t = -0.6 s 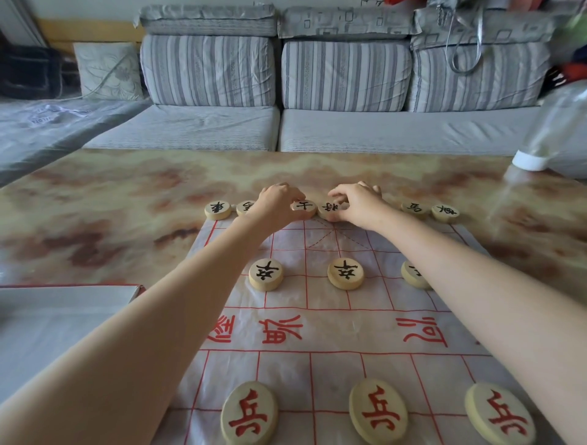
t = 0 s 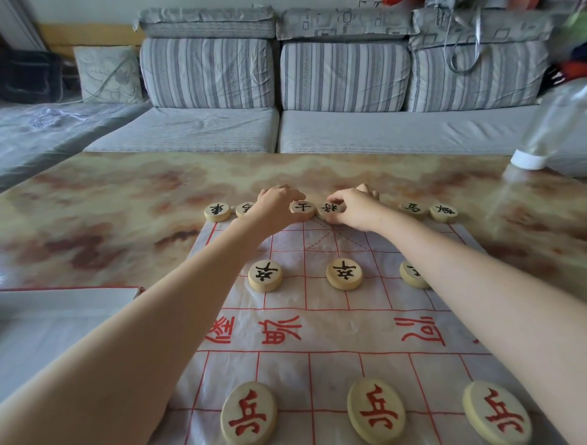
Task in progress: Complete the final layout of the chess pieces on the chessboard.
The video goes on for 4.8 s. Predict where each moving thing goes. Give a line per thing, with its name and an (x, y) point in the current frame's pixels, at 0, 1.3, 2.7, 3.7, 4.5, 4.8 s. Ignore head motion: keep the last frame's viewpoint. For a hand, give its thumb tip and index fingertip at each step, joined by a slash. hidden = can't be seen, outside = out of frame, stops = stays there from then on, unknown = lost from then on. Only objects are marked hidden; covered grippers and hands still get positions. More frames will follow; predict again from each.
left hand: (312, 213)/(304, 197) (364, 213)/(357, 201) (370, 212)/(362, 201) (369, 208)/(363, 190) (427, 212)/(408, 194) (433, 209)/(402, 197)
right hand: (319, 214)/(325, 195) (370, 216)/(383, 208) (373, 215)/(375, 200) (402, 202)/(399, 183) (437, 219)/(436, 202) (437, 218)/(438, 202)

